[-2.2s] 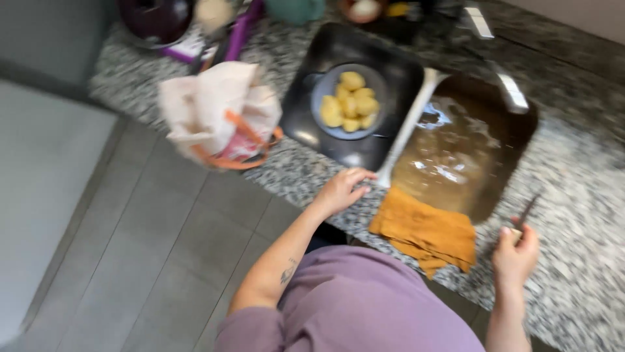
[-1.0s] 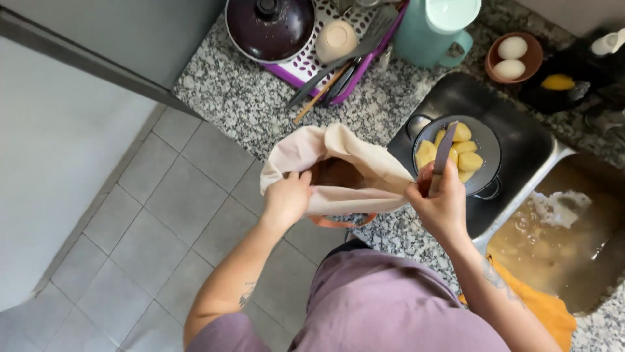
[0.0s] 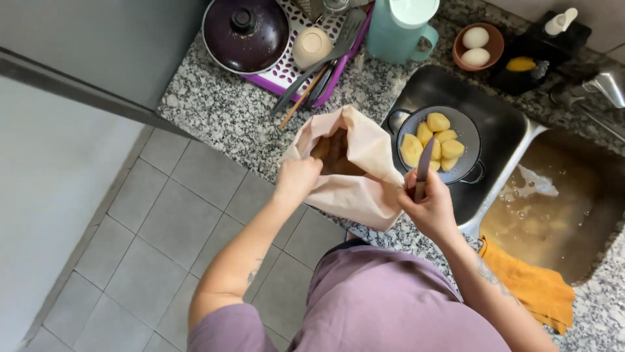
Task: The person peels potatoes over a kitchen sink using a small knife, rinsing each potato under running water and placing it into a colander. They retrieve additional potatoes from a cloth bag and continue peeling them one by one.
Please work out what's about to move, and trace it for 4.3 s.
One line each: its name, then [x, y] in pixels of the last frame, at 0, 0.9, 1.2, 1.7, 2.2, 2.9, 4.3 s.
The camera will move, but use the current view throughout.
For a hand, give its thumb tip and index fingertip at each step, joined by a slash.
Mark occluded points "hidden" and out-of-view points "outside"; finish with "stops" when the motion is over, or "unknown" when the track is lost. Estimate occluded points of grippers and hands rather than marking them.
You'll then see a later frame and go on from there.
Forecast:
small paring knife: [424, 168] [391, 153] [400, 158] [504, 193] outside outside outside
cream cloth bag with orange handles: [346, 168] [335, 173] [339, 173] [314, 171] stops
potato: hidden [331, 151] [335, 155] [444, 163] [494, 185] [536, 203] hidden
left hand: [313, 170]/[313, 172] [337, 160]/[324, 137] [327, 150]/[332, 155] [450, 180]/[447, 150] [534, 200]/[532, 188] [554, 219]/[531, 204] [504, 221]/[519, 213]
right hand: [402, 191]/[412, 187] [363, 181]/[376, 170] [372, 179]/[386, 170] [479, 210]/[488, 207] outside [613, 302]/[624, 313] [610, 315]/[608, 322]

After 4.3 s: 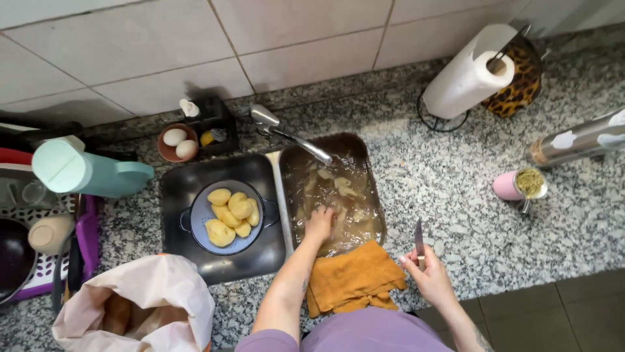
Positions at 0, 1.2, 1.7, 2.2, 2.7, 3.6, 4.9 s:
small paring knife: [420, 243] [433, 262] [385, 241] [339, 200] [349, 209] [347, 204] [326, 216]
potato: hidden hidden [329, 213] [333, 220] [339, 222] [344, 223] [329, 203]
left hand: [327, 226]/[334, 210] [324, 235]/[329, 224] [327, 206]/[325, 196] [324, 211]/[331, 199] [343, 222]/[342, 193] [329, 207]/[344, 187] [312, 204]/[314, 188]
right hand: [400, 259]/[407, 263] [414, 277]/[426, 278] [392, 249]/[388, 255] [331, 234]/[353, 216] [342, 237]/[362, 220] [352, 225]/[365, 212] [337, 230]/[355, 219]

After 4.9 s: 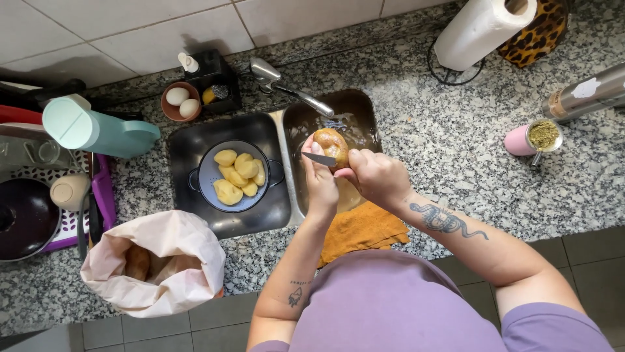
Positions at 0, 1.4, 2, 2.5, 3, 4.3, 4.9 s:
small paring knife: [327, 161] [341, 144] [342, 154] [339, 150] [334, 148] stops
potato: [330, 149] [341, 170] [341, 168] [334, 155] [330, 152] [330, 160] [330, 154]
left hand: [312, 149]/[315, 135] [326, 154]/[341, 142] [328, 153]/[341, 136] [314, 156]/[318, 135] [310, 157]/[306, 138] [302, 147]/[315, 146] [309, 155]/[317, 137]
right hand: [337, 175]/[357, 165] [342, 203]/[367, 159] [345, 196]/[364, 156] [334, 193]/[360, 162] [331, 185]/[355, 161] [345, 163]/[357, 160] [327, 184]/[352, 161]

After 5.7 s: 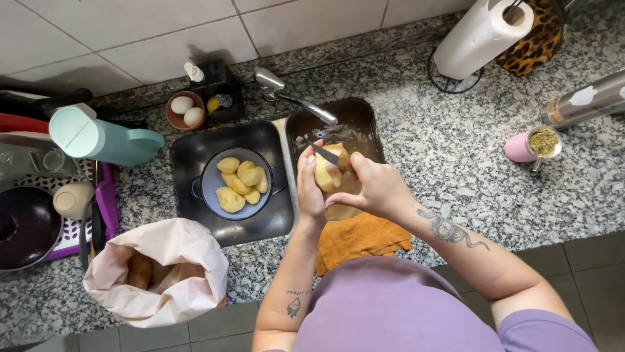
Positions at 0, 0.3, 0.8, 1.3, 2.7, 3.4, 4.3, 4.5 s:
small paring knife: [333, 158] [346, 144] [337, 151] [322, 164] [323, 165] [343, 143] [325, 174] [329, 160]
left hand: [311, 157]/[321, 141] [312, 159]/[323, 150] [313, 158]/[324, 147] [302, 154]/[312, 142] [301, 159]/[310, 144] [320, 154]/[332, 142] [305, 159]/[314, 146] [305, 161]/[311, 149]
right hand: [327, 203]/[355, 175] [331, 200]/[361, 161] [330, 195]/[357, 171] [331, 182]/[346, 177] [327, 183]/[342, 171] [328, 199]/[356, 158] [326, 186]/[343, 180] [321, 195]/[347, 177]

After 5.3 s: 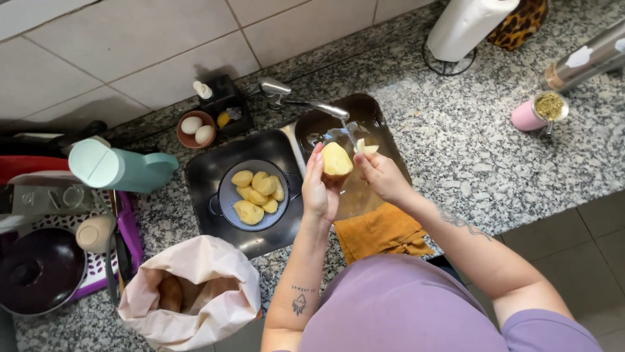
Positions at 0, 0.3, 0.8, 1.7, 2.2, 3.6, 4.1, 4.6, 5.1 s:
small paring knife: [353, 142] [360, 161] [357, 158] [361, 156] [359, 161] [359, 157] [355, 158] [349, 160] [344, 169]
potato: [336, 160] [340, 162] [345, 163] [358, 184] [358, 179] [349, 172] [347, 178] [351, 183] [347, 177]
left hand: [319, 159]/[320, 146] [328, 164]/[327, 145] [340, 162]/[332, 152] [349, 170]/[359, 157] [346, 167]/[359, 150] [349, 183]/[346, 155] [342, 167]/[342, 157] [340, 168]/[349, 152] [331, 164]/[346, 150]
right hand: [350, 162]/[355, 169] [343, 183]/[368, 172] [350, 187]/[376, 172] [358, 210]/[382, 179] [359, 199]/[382, 177] [354, 195]/[377, 172] [358, 166]/[371, 181] [350, 213]/[373, 179] [347, 203]/[369, 178]

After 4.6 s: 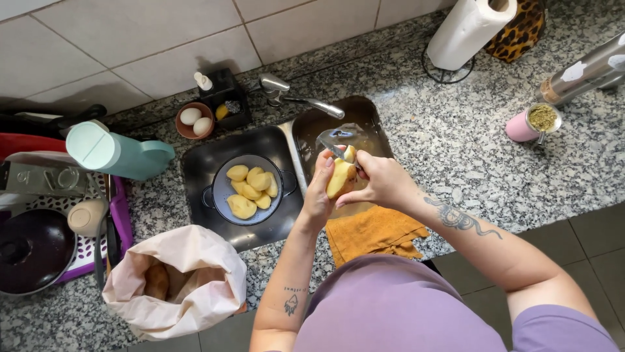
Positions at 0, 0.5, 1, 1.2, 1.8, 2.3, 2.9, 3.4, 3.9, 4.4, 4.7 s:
small paring knife: [341, 154] [335, 164] [336, 161] [335, 164] [325, 167] [340, 153] [335, 159] [325, 170] [343, 155] [335, 158] [328, 164]
potato: [341, 177] [338, 172] [332, 167] [331, 165] [327, 166] [330, 174] [333, 178] [329, 171] [322, 172] [333, 179] [331, 176]
left hand: [330, 161]/[341, 147] [322, 158]/[338, 145] [313, 158]/[327, 148] [315, 157]/[327, 147] [309, 162]/[328, 154] [319, 156]/[333, 152] [324, 163]/[338, 155] [315, 162]/[328, 154] [310, 158]/[322, 148] [324, 164]/[332, 158] [320, 163]/[332, 153]
right hand: [338, 207]/[363, 175] [336, 197]/[360, 174] [332, 197]/[356, 172] [331, 191]/[355, 173] [330, 187]/[350, 173] [333, 198]/[355, 171] [331, 201]/[357, 175] [331, 191]/[350, 177] [332, 191]/[354, 172] [331, 204]/[356, 174] [329, 199]/[354, 177]

